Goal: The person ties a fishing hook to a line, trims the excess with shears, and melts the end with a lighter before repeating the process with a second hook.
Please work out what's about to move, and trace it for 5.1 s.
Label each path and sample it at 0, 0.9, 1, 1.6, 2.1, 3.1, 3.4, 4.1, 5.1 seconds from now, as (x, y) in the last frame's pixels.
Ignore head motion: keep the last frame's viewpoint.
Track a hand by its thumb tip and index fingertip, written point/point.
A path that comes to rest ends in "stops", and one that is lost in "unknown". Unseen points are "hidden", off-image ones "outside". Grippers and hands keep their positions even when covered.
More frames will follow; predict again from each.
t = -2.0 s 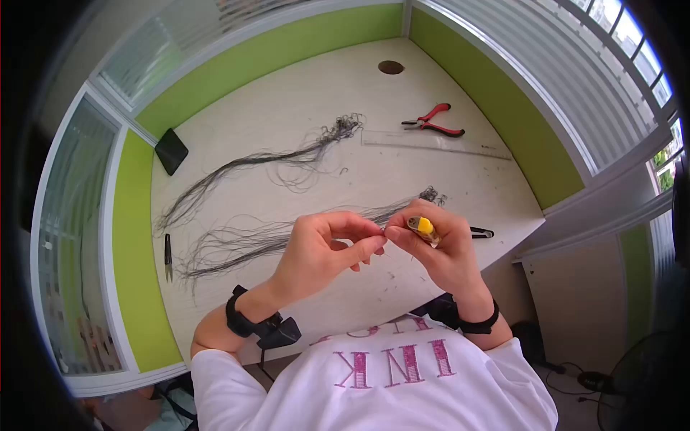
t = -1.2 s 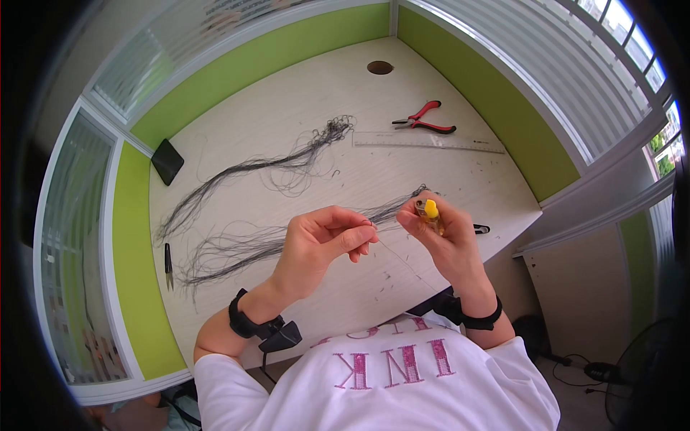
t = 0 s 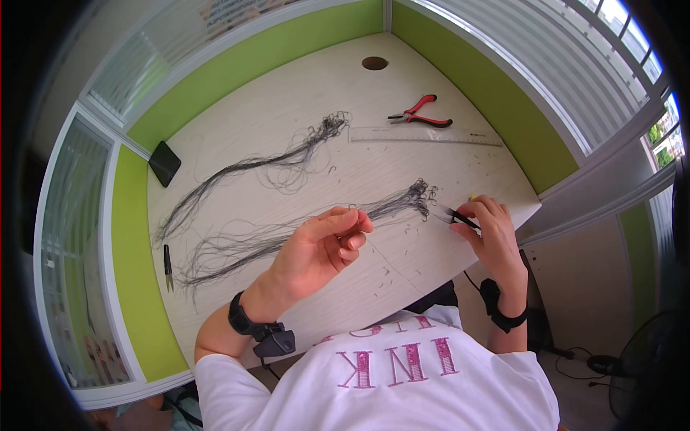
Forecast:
black thread snips: (457, 218) (416, 230) (418, 229) (394, 251) (383, 247) (394, 245) (393, 244) (396, 245) (399, 244)
fishing hook with line: (353, 208) (374, 236) (372, 238) (362, 235) (364, 237) (372, 238) (372, 237) (369, 236) (365, 233)
left hand: (347, 212)/(359, 218) (367, 246)/(367, 240) (364, 247)/(362, 243) (358, 243)/(345, 240) (359, 248)/(348, 245) (364, 246)/(363, 243) (365, 244)/(366, 241) (366, 246)/(365, 241) (357, 241)/(356, 238)
right hand: (460, 228)/(466, 216) (389, 237)/(374, 236) (389, 238)/(377, 236) (397, 257)/(387, 275) (390, 253)/(382, 273) (399, 249)/(392, 280) (396, 250)/(388, 272) (399, 244)/(397, 280) (396, 241)/(395, 280)

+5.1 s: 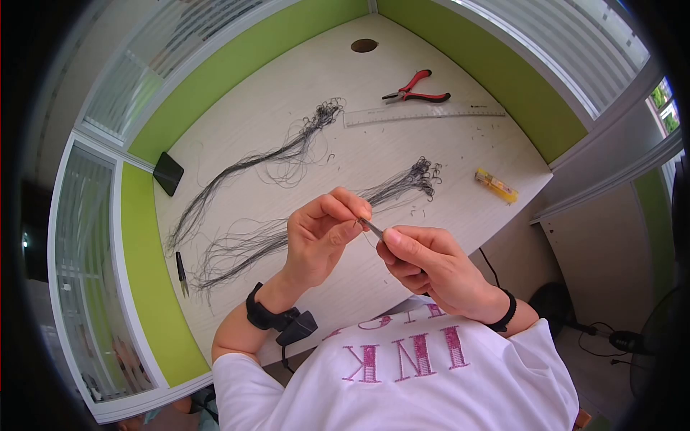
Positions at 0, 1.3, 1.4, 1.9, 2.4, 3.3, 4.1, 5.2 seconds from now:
black thread snips: (377, 232) (377, 234) (377, 234) (378, 234) (378, 235) (379, 239) (393, 239) (460, 180)
fishing hook with line: (359, 221) (359, 221) (359, 221) (361, 221) (361, 223) (361, 225) (371, 231) (363, 202)
left hand: (353, 229)/(350, 226) (358, 227)/(347, 229) (357, 227)/(346, 229) (360, 227)/(349, 231) (357, 232)/(356, 226) (356, 234)/(355, 227) (365, 237)/(366, 230) (356, 212)/(366, 210)
right hand: (392, 226)/(396, 268) (392, 228)/(392, 270) (392, 229)/(392, 270) (392, 229)/(392, 270) (391, 229)/(393, 270) (392, 229)/(388, 271) (401, 226)/(396, 268) (469, 197)/(471, 175)

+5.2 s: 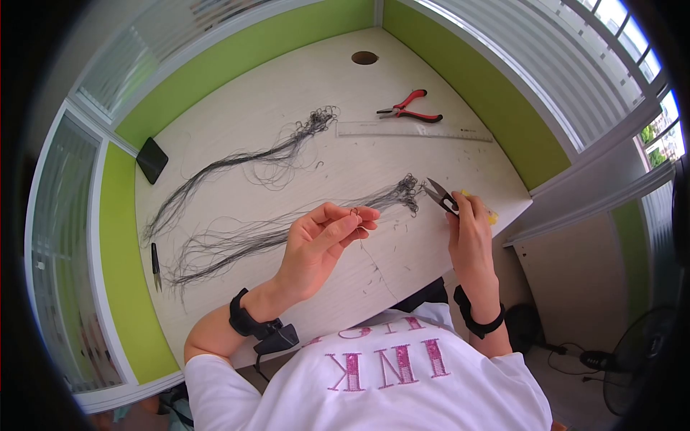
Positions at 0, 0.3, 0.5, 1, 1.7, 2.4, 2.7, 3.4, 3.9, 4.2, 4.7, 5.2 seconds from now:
black thread snips: (445, 199) (448, 201) (446, 212) (449, 216) (461, 213) (472, 201) (470, 194) (465, 194) (479, 185) (481, 177) (464, 172) (464, 172)
fishing hook with line: (356, 212) (356, 214) (356, 214) (360, 221) (338, 215) (347, 219) (348, 220) (350, 222) (374, 220) (358, 208) (334, 210) (335, 211)
left hand: (348, 221)/(358, 220) (350, 220)/(352, 227) (351, 220)/(353, 226) (357, 223)/(363, 225) (331, 215)/(337, 218) (344, 221)/(348, 223) (343, 221)/(347, 223) (344, 223)/(347, 226) (369, 223)/(373, 220) (354, 211)/(357, 209) (329, 212)/(332, 210) (331, 212)/(334, 211)
right hand: (452, 217)/(456, 195) (455, 216)/(459, 197) (451, 227)/(456, 210) (456, 227)/(458, 209) (470, 212)/(467, 202) (463, 201)/(470, 192) (465, 188)/(473, 182) (461, 187)/(466, 185) (468, 187)/(472, 177) (475, 190)/(477, 180) (435, 201)/(438, 187) (444, 195)/(446, 197)

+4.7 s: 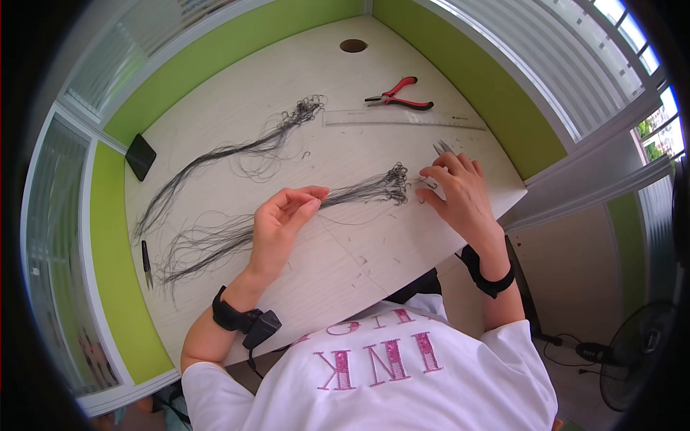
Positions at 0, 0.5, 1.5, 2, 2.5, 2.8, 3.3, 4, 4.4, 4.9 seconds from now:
yellow lighter: (481, 202) (481, 202) (481, 202) (481, 202) (481, 202) (481, 202) (481, 202) (481, 202) (473, 198) (463, 192)
fishing hook with line: (319, 201) (320, 203) (318, 220) stops
fishing hook with line: (425, 179) (422, 184) (464, 178) (480, 159) (466, 163) (454, 165) (449, 166) (442, 168) (433, 185) (433, 185)
left hand: (314, 203)/(317, 202) (316, 204)/(319, 202) (315, 223)/(310, 220) stops
right hand: (426, 191)/(428, 177) (435, 185)/(437, 186) (472, 174)/(475, 172) (484, 163)/(486, 160) (471, 167)/(473, 165) (460, 170)/(462, 166) (453, 171)/(456, 168) (448, 174)/(451, 171) (444, 179)/(443, 173) (464, 197)/(467, 184)

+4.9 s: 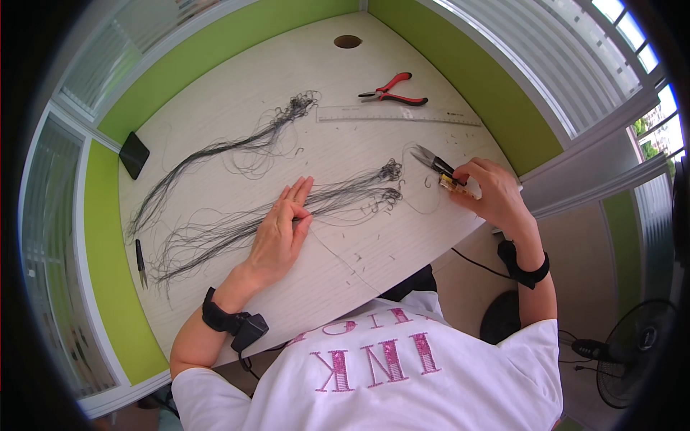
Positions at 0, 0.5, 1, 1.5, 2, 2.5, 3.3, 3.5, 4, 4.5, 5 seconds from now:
yellow lighter: (458, 187) (468, 194) (478, 193) (471, 187) (482, 184) (483, 186) (438, 205) (421, 201) (426, 205) (428, 211) (431, 204)
fishing hook with line: (310, 215) (309, 216) (330, 225) (435, 181) (444, 184) (444, 185) (388, 210) (376, 201) (376, 203) (378, 212) (373, 209)
left hand: (308, 218)/(301, 216) (306, 218)/(302, 217) (321, 226)/(321, 224) (429, 181)/(433, 182) (438, 184)/(440, 181) (439, 186)/(440, 185) (378, 217)/(384, 210) (372, 217)/(377, 207) (373, 218)/(377, 207) (374, 223)/(377, 214) (370, 217)/(370, 211)
right hand: (459, 193)/(462, 180) (469, 195)/(464, 188) (475, 195)/(467, 184) (465, 191)/(459, 180) (469, 191)/(463, 179) (473, 193)/(469, 182) (414, 215)/(411, 209) (400, 213)/(399, 210) (385, 206)/(382, 200) (385, 215)/(385, 211) (388, 208)/(393, 202)

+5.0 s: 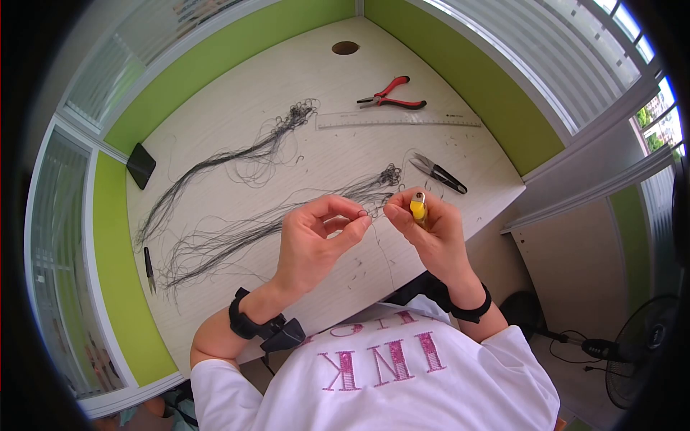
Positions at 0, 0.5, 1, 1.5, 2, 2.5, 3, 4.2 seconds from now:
yellow lighter: (418, 209) (405, 221) (392, 220) (389, 215) (402, 212) (411, 205) (428, 225) (410, 169)
fishing hook with line: (369, 214) (367, 213) (369, 218) (369, 217) (368, 215) (375, 215) (394, 235) (392, 175)
left hand: (366, 222)/(365, 216) (362, 223)/(362, 217) (362, 224)/(363, 219) (362, 223)/(362, 219) (366, 228)/(367, 221) (369, 228)/(370, 225) (381, 272)/(387, 277) (181, 244)/(178, 241)
right hand: (383, 214)/(389, 207) (411, 205)/(395, 213) (396, 195)/(387, 237) (397, 191)/(385, 230) (376, 220)/(374, 218) (384, 214)/(384, 216) (397, 237)/(398, 234) (399, 175)/(409, 173)

